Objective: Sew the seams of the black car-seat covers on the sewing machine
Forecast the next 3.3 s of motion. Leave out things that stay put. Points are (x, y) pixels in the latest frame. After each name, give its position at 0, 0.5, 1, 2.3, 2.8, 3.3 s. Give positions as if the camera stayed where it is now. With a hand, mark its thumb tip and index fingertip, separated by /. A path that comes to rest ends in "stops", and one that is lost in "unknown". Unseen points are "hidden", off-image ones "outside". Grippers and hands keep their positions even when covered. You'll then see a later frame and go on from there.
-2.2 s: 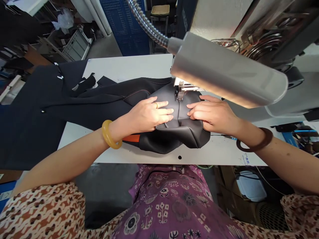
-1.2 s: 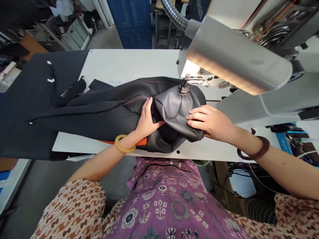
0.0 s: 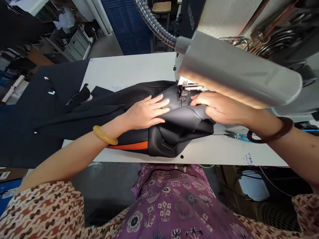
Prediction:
black car-seat cover with orange stripe: (135, 110) (132, 118) (131, 118) (137, 126) stops
left hand: (162, 118)/(168, 110) (178, 124)/(171, 120) (178, 125)/(171, 122) (165, 113)/(168, 112) (170, 117)/(176, 118) (171, 115)/(178, 114)

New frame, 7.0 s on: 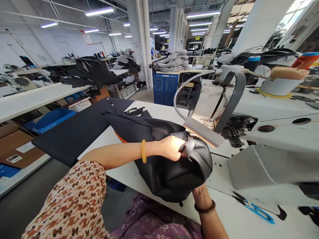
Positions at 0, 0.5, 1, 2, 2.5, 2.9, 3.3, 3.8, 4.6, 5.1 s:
black car-seat cover with orange stripe: (152, 143) (151, 140) (146, 142) (153, 140) (156, 138) (152, 140) (150, 151) (144, 171) (151, 162) (152, 171)
left hand: (179, 154)/(180, 152) (177, 156)/(183, 151) (181, 160)/(186, 149) (181, 150)/(186, 146) (179, 148)/(182, 150) (180, 147)/(183, 147) (169, 139)/(173, 132) (157, 143)/(160, 139) (178, 142)/(186, 145) (182, 142)/(186, 145)

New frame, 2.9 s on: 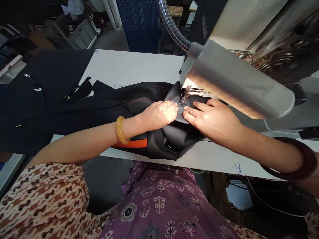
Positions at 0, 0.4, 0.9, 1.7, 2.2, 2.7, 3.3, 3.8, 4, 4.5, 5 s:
black car-seat cover with orange stripe: (132, 112) (133, 125) (132, 149) (136, 140) (142, 145) (139, 146) (137, 146) (139, 148) (138, 147) (143, 149) (146, 151)
left hand: (172, 113)/(175, 111) (155, 105)/(160, 94) (142, 112)/(144, 106) (168, 107)/(179, 109) (173, 106)/(178, 108) (172, 99)/(174, 105) (168, 103)/(175, 110) (166, 111)/(179, 113) (167, 112)/(178, 114) (166, 112)/(178, 112) (168, 114)/(179, 109)
right hand: (195, 114)/(188, 113) (195, 115)/(188, 115) (179, 124)/(181, 112) (174, 130)/(173, 130) (178, 139)/(175, 138) (181, 141)/(164, 132) unknown

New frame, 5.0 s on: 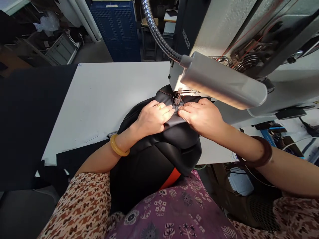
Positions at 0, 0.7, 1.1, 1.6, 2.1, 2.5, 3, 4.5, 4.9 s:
black car-seat cover with orange stripe: (149, 158) (142, 159) (141, 158) (144, 158) (145, 159) (145, 158) (149, 162) (149, 162) (148, 168)
left hand: (164, 118)/(173, 111) (161, 110)/(175, 110) (163, 111)/(174, 114) (164, 110)/(172, 112) unknown
right hand: (186, 113)/(184, 117) (180, 115)/(179, 117) (168, 136)/(177, 117) (185, 114)/(181, 113) (188, 114)/(181, 111) (177, 126)/(176, 118) (184, 119)/(181, 116) unknown

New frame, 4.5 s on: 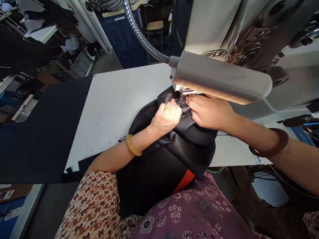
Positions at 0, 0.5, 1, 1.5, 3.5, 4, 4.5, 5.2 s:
black car-seat cover with orange stripe: (157, 163) (156, 168) (154, 187) (153, 164) (165, 164) (161, 162) (161, 166) (157, 159)
left hand: (179, 110)/(177, 106) (150, 140)/(144, 128) (130, 179)/(120, 192) (141, 168)/(139, 179) (189, 128)/(181, 120) (188, 125)/(182, 119) (190, 133)/(180, 125) (178, 125)/(179, 124)

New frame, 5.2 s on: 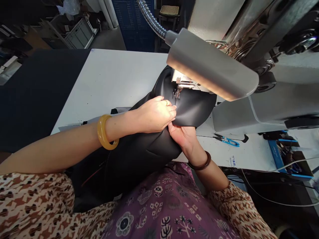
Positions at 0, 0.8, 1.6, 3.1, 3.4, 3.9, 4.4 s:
black car-seat cover with orange stripe: (142, 146) (137, 143) (132, 143) (132, 138) (131, 136) (133, 136) (134, 134)
left hand: (169, 118)/(170, 117) (171, 113)/(175, 107) (171, 114)/(164, 111) (173, 122)/(164, 107) (172, 122)/(165, 107) stops
right hand: (179, 115)/(176, 98) (176, 125)/(173, 121) (185, 112)/(178, 109) unknown

